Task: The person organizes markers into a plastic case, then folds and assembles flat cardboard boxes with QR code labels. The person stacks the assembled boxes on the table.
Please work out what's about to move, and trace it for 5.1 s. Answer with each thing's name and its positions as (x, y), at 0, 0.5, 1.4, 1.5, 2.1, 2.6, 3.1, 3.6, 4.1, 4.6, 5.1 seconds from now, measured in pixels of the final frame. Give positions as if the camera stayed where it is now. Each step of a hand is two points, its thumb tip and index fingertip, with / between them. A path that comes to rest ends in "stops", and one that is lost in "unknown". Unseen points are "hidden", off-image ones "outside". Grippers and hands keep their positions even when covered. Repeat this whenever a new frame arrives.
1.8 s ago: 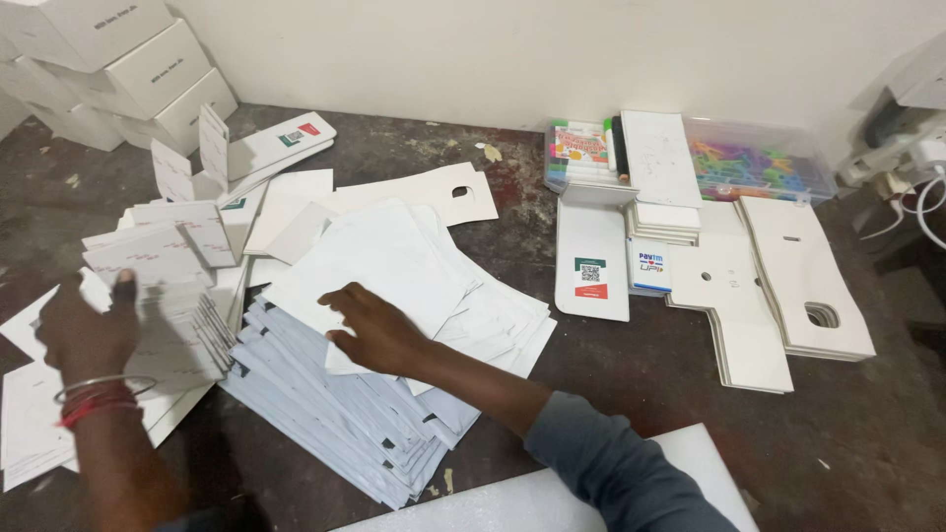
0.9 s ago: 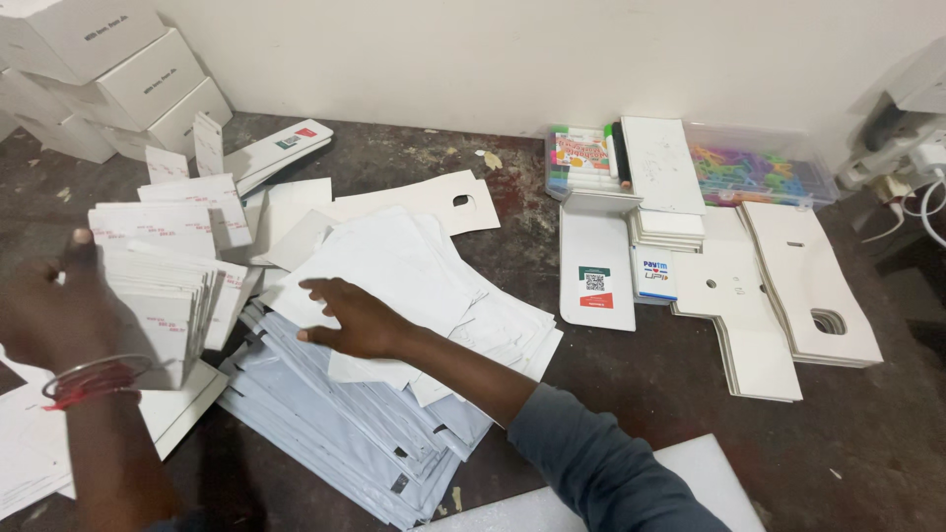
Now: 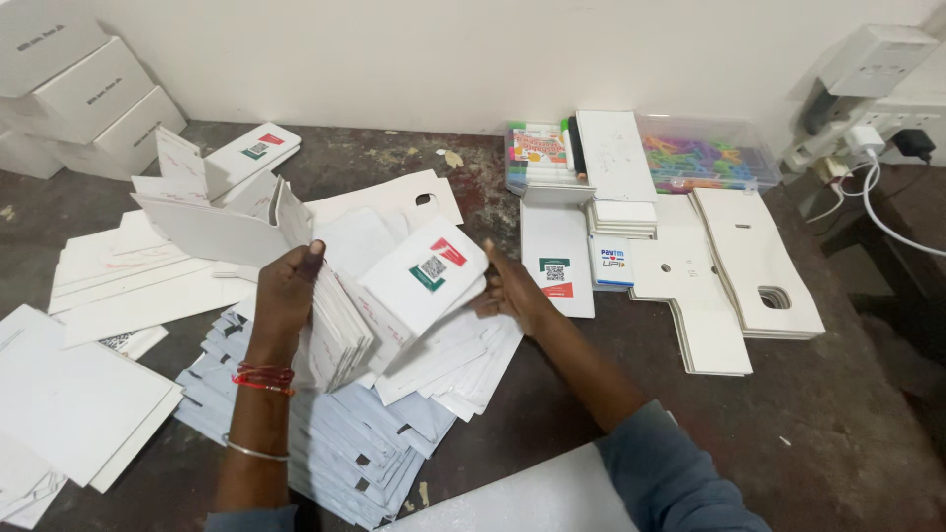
folded white QR-code card: (421, 281) (436, 336) (465, 385) (471, 392) (502, 342) (581, 314) (586, 266) (577, 258) (581, 266) stops
folded plain white card: hidden hidden (413, 327) (413, 327) (413, 327) (413, 327) (413, 327) (413, 327) (442, 339) (437, 334) (451, 357)
left hand: (317, 243)/(320, 280) (364, 301)/(357, 267) (444, 411)/(394, 350) (422, 398)/(397, 346) (436, 370)/(419, 330) (562, 359)/(546, 310) (548, 330)/(565, 304) (547, 319)/(560, 298) (399, 309)/(372, 270) (404, 317)/(381, 282) (393, 319)/(383, 295)
right hand: (490, 247)/(475, 271) (502, 357)/(530, 358) (469, 408)/(470, 323) (470, 408)/(482, 329) (542, 350)/(513, 309) (605, 314)/(596, 322) (591, 309)/(605, 286) (572, 323)/(568, 295) (443, 347)/(455, 285) (437, 361)/(447, 297) (469, 381)/(477, 322)

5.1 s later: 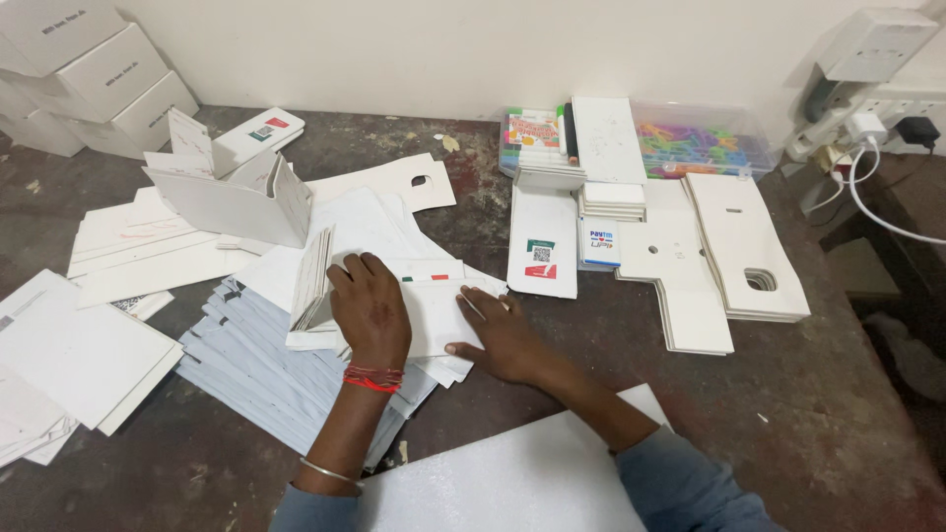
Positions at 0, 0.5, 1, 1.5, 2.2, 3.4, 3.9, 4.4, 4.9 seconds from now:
folded plain white card: (426, 318) (456, 290) (524, 286) (552, 251) (546, 236) stops
folded white QR-code card: (411, 272) (411, 272) (411, 272) (411, 272) (411, 272) (404, 295) (402, 304) (444, 270) (469, 273)
left hand: (376, 284)/(368, 261) (393, 289)/(381, 261) (483, 314)/(477, 272) (537, 320)/(557, 294) (530, 301)/(546, 275) (393, 283)/(368, 263) (343, 291)/(329, 237) (374, 280)/(371, 231) (419, 274)/(394, 233)
right hand: (450, 349)/(461, 294) (497, 306)/(500, 270) (567, 291)/(554, 305) (575, 295)/(575, 296) (561, 306)/(562, 280) (437, 313)/(453, 273) (437, 321)/(456, 281) (478, 286)/(491, 277) (499, 270)/(503, 274)

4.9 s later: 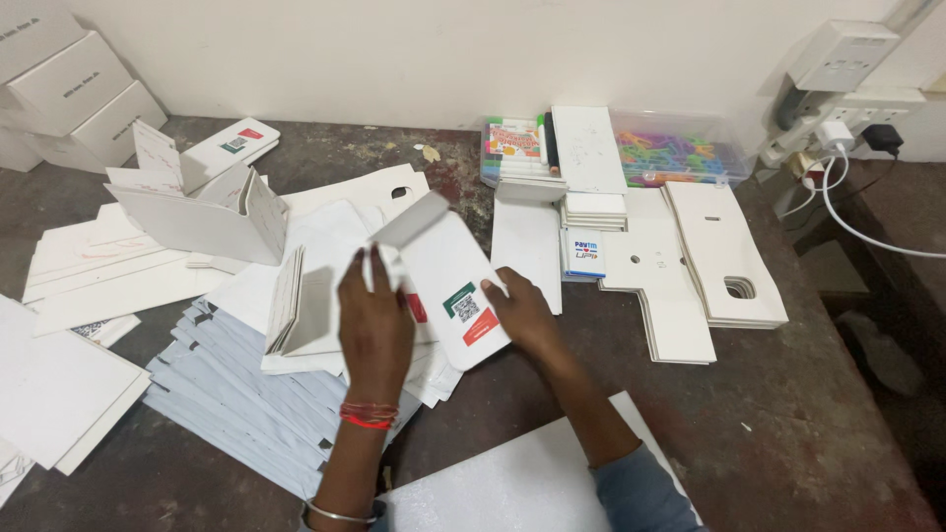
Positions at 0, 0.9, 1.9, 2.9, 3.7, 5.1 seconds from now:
folded white QR-code card: (451, 284) (525, 267) (527, 249) (518, 250) (518, 250) hidden
folded white QR-code card: (328, 307) (328, 307) (328, 307) (342, 302) (386, 316) (535, 261)
left hand: (399, 287)/(371, 245) (523, 333)/(503, 283) (521, 306)/(503, 249) (385, 286)/(335, 249) (339, 286)/(333, 244) (507, 300)/(493, 283)
right hand: (481, 278)/(486, 282) (539, 291)/(540, 280) (529, 314)/(550, 267) (402, 324)/(409, 275) (422, 332)/(448, 294) (567, 295)/(585, 272)

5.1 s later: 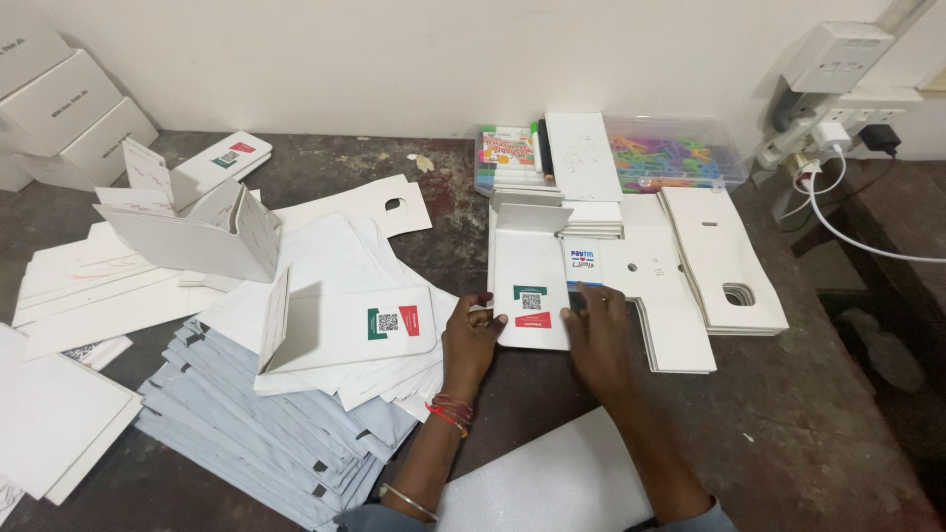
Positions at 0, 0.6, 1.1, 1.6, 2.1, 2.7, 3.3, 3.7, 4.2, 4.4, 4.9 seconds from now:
folded white QR-code card: (531, 281) (519, 268) (523, 262) (522, 266) (519, 260) (519, 260) (519, 260) hidden hidden hidden hidden
folded white QR-code card: (352, 325) (352, 325) (352, 325) (352, 325) (357, 326) (409, 305) (458, 301) (529, 283) (525, 270) (524, 268) (516, 265)
left hand: (505, 317)/(490, 299) (485, 311)/(481, 294) (496, 327)/(496, 295) (500, 339)/(499, 298) (329, 309)/(282, 276) (331, 287)/(325, 253) (392, 289)/(358, 253) (506, 328)/(494, 297) (497, 320)/(487, 293) (497, 322)/(490, 300) (310, 236)/(299, 221)
right hand: (566, 311)/(583, 286) (525, 339)/(513, 303) (532, 331)/(522, 296) (523, 340)/(518, 296) (412, 340)/(423, 295) (456, 300)/(459, 287) (491, 301)/(495, 304) (551, 300)/(550, 305) (518, 341)/(516, 312) (525, 334)/(514, 308) (377, 318)/(374, 282)

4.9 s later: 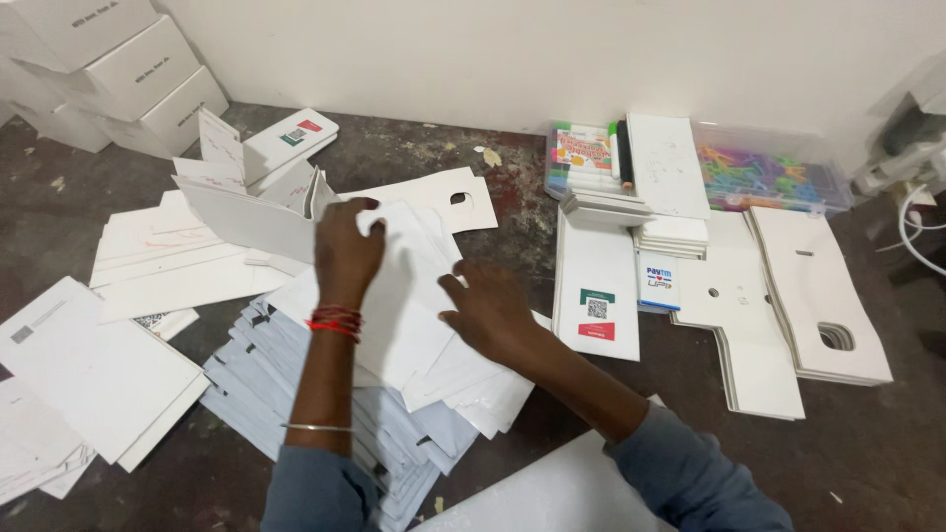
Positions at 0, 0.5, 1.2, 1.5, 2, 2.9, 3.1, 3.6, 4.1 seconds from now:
bunch of folded white QR-code cards: (281, 146) (271, 140) (277, 147) (277, 150) (316, 203) (470, 331) (504, 330) (463, 356) (434, 339)
folded white QR-code card: (248, 223) (245, 219) (267, 215) (263, 210) (330, 304) (324, 290) stops
left hand: (382, 225)/(373, 208) (237, 156)/(216, 129) (238, 161)/(229, 150) (225, 152)/(221, 148) (237, 216)/(242, 195) (364, 261)/(355, 280) (379, 300)/(359, 268) (382, 353)/(379, 277) (357, 344)/(355, 294)
right hand: (444, 318)/(444, 280) (268, 245)/(262, 188) (281, 236)/(261, 193) (284, 220)/(272, 201) (418, 292)/(405, 290) (544, 336)/(527, 324) (570, 348)/(561, 328) (522, 380)/(526, 346) (480, 408)/(478, 376)

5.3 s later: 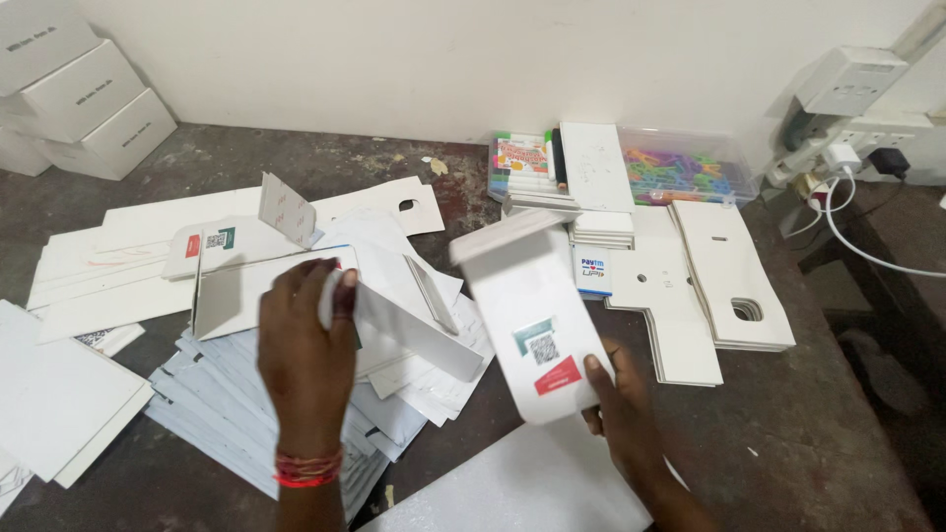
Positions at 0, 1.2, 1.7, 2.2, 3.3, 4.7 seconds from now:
bunch of folded white QR-code cards: (532, 322) (531, 276) stops
folded plain white card: (411, 328) (411, 314) (411, 314) (417, 313) (406, 332) (371, 334)
folded white QR-code card: (248, 296) (248, 296) (248, 296) (281, 285) (260, 284) (286, 319)
left hand: (355, 281)/(332, 268) (523, 343)/(480, 298) (545, 348)/(533, 280) (263, 302)/(219, 271) (179, 310)/(169, 317) (298, 355)/(287, 322)
right hand: (589, 362)/(582, 355) (532, 348)/(557, 290) (521, 329)/(545, 282) (447, 344)/(451, 338) (438, 338)/(438, 340) (414, 357)/(424, 326)

